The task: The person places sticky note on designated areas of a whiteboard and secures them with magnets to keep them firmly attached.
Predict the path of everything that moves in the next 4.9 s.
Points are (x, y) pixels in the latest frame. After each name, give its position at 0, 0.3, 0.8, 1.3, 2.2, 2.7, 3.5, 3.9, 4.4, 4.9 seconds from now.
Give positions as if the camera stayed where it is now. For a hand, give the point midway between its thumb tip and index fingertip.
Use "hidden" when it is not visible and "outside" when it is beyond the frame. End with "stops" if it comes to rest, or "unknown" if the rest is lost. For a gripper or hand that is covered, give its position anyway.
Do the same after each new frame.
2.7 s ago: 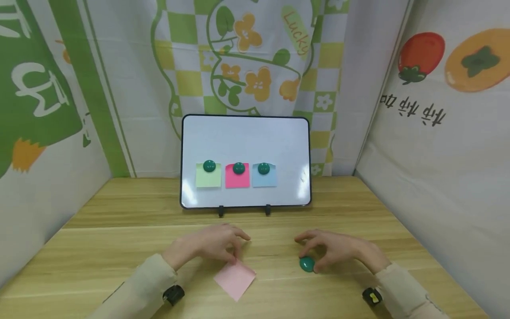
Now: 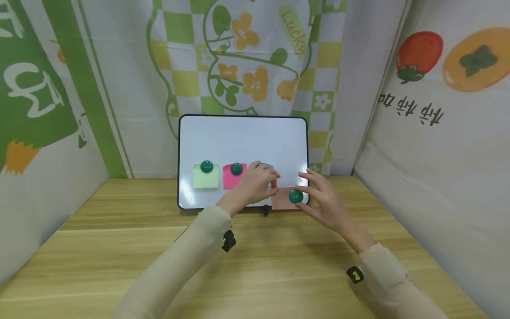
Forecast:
light pink sticky note: (284, 198) (286, 193) (288, 185) (289, 178) (288, 176) (286, 176) stops
round green magnet: (296, 196) (296, 190) (294, 180) (297, 173) (291, 170) (288, 170) (288, 167) stops
left hand: (269, 190) (271, 185) (272, 177) (274, 169) (275, 164) stops
right hand: (289, 197) (289, 191) (287, 181) (291, 173) (284, 171) (282, 170) (282, 167) stops

